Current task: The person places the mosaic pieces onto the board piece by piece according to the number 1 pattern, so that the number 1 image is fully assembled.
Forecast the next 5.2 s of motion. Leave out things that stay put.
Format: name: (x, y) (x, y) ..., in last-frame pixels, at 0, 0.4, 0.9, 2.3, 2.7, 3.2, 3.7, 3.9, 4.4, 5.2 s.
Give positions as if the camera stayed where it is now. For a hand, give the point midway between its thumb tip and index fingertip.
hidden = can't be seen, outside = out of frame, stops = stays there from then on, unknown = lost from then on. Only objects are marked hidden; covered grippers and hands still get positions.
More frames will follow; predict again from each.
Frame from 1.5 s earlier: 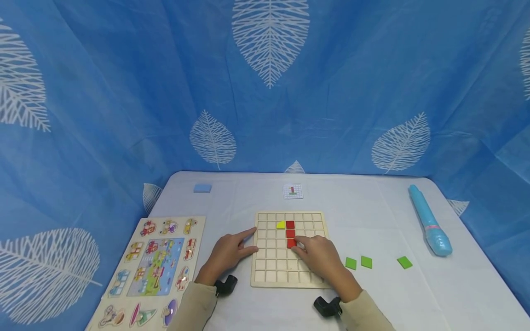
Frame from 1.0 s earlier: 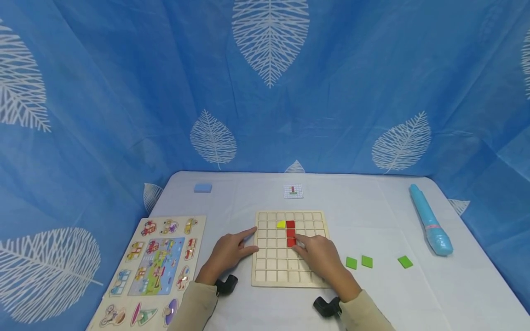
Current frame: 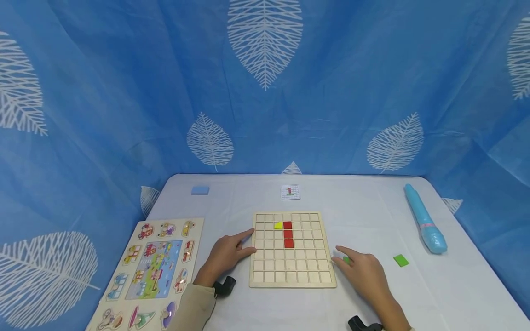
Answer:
green square tile: (347, 260) (347, 260) (349, 263) (336, 261) (318, 256) (309, 255) (295, 254) (291, 253) (282, 253) (280, 253)
right hand: (337, 254) (349, 264) (350, 265) (337, 264) (320, 258) (310, 257) (296, 257) (292, 256) (281, 256) (279, 256)

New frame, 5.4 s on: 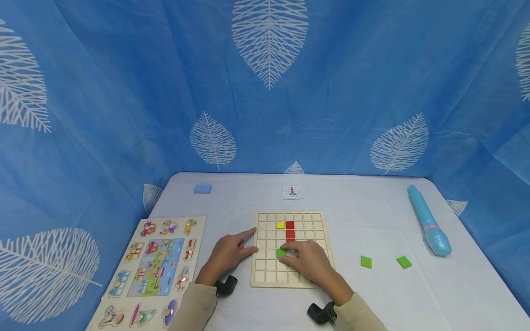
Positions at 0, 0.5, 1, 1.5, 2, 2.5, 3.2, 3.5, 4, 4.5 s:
right hand: (281, 256) (282, 257) (294, 256) (317, 260) (346, 260) (366, 267) (373, 269) (372, 265) stops

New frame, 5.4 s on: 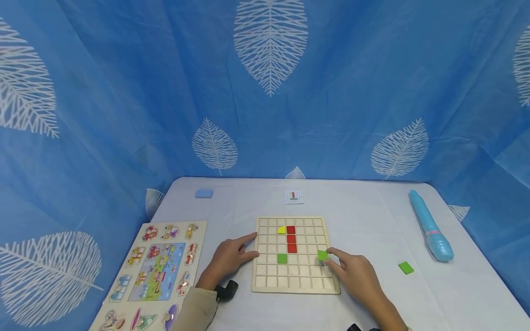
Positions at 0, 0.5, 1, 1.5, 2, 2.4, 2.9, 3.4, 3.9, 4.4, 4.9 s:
green square tile: (322, 256) (309, 260) (299, 259) (293, 257) stops
right hand: (328, 258) (313, 262) (303, 261) (297, 260) (297, 260) (297, 261) (315, 256) (372, 256) (412, 273) (419, 276) (418, 277)

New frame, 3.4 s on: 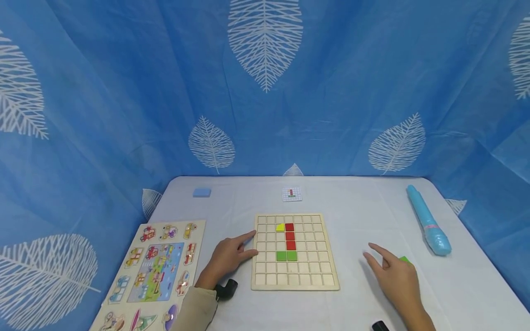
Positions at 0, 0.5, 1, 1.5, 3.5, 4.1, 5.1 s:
green square tile: (405, 259) (405, 259) (404, 262) (404, 262) (386, 256) (357, 250) (310, 253)
right hand: (370, 252) (410, 268) (417, 270) (416, 271) (395, 264) (365, 258) (316, 256)

